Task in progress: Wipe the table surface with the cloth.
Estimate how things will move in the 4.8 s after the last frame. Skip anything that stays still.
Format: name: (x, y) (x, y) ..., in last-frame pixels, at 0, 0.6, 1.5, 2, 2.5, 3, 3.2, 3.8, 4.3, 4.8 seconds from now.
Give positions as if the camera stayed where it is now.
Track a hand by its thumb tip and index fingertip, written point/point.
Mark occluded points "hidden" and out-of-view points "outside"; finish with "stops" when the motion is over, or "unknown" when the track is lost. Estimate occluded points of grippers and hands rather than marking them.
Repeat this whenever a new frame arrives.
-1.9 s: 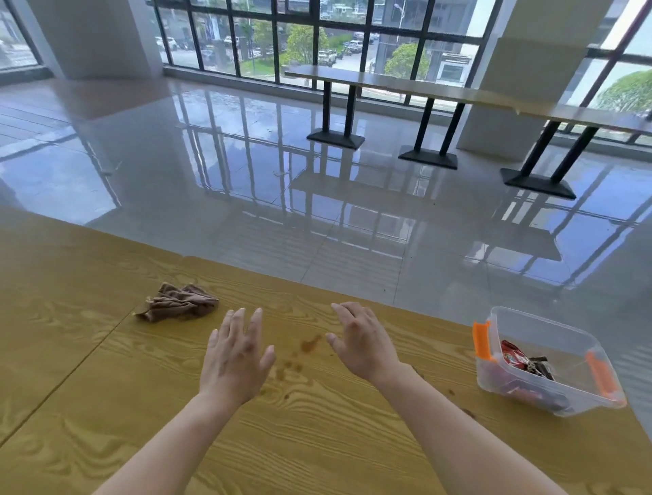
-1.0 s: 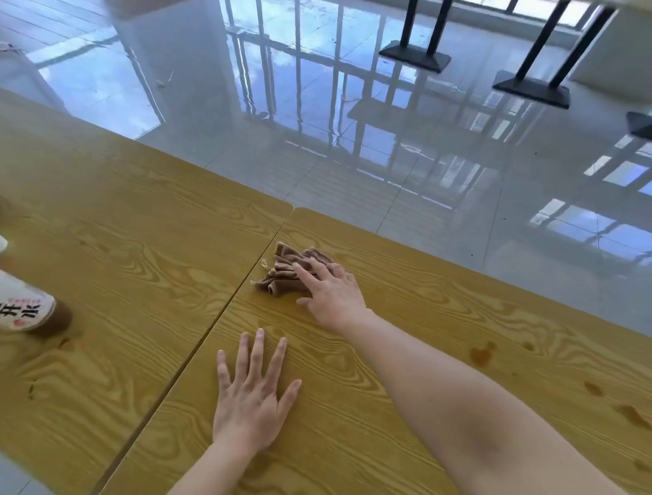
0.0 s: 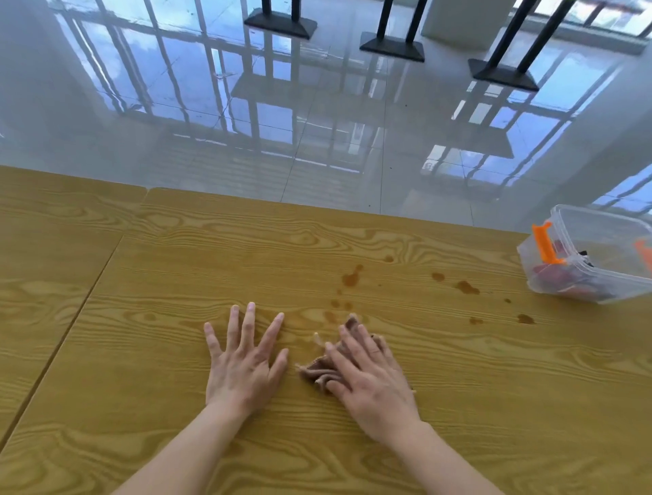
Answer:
brown cloth: (341, 359) (353, 320) (469, 342) (482, 341) (452, 368) (461, 391) (550, 343) (519, 315) (495, 321) (477, 338)
left hand: (285, 348)/(278, 313) (285, 348)/(279, 312) (398, 356)/(393, 320) stops
right hand: (329, 379)/(330, 339) (340, 328)/(346, 301) (455, 347)/(466, 325) (465, 349)/(472, 323) (439, 386)/(435, 351) (453, 414)/(448, 377) (542, 343)/(551, 327) (505, 318)/(511, 297) (485, 331)/(486, 308) (471, 353)/(470, 326)

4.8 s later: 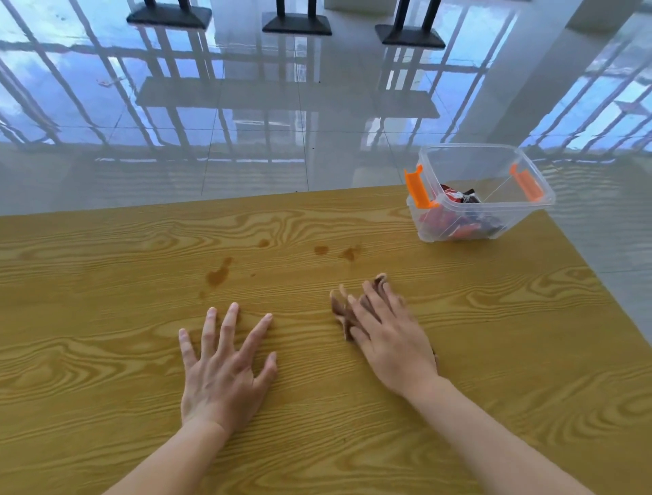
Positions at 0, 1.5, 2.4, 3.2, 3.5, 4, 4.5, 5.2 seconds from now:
brown cloth: (363, 308) (345, 299) (350, 225) (335, 272) (256, 304) (259, 263) (211, 277) (263, 292)
left hand: (273, 354)/(267, 314) (275, 355)/(265, 317) (272, 355)/(266, 316) (273, 358)/(266, 319) (191, 350)/(186, 318) (150, 350)/(138, 309) (155, 350)/(143, 311) (135, 352)/(140, 324)
right hand: (356, 326)/(356, 296) (337, 317)/(330, 287) (333, 230)/(340, 211) (329, 286)/(328, 261) (245, 323)/(238, 289) (252, 277)/(247, 248) (204, 289)/(201, 261) (254, 310)/(254, 282)

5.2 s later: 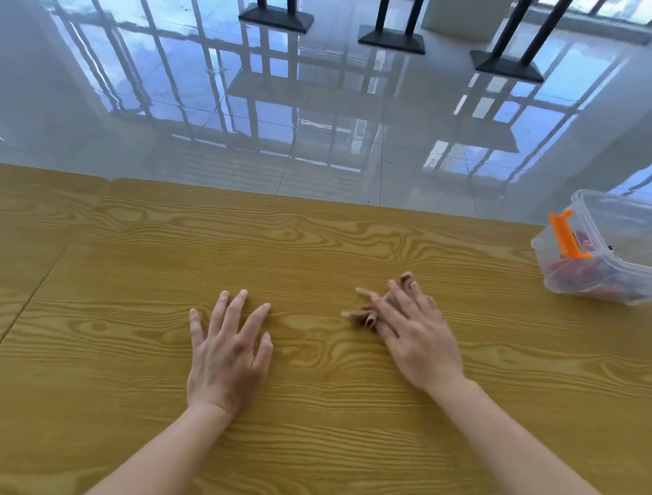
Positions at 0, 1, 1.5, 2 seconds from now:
brown cloth: (387, 306) (151, 344) (164, 349) (133, 279)
left hand: (266, 335)/(267, 308) (96, 352)/(102, 311) (161, 387)/(170, 325) (126, 303)/(126, 261)
right hand: (379, 323)/(376, 293) (134, 370)/(121, 334) (199, 382)/(181, 336) (168, 283)/(143, 262)

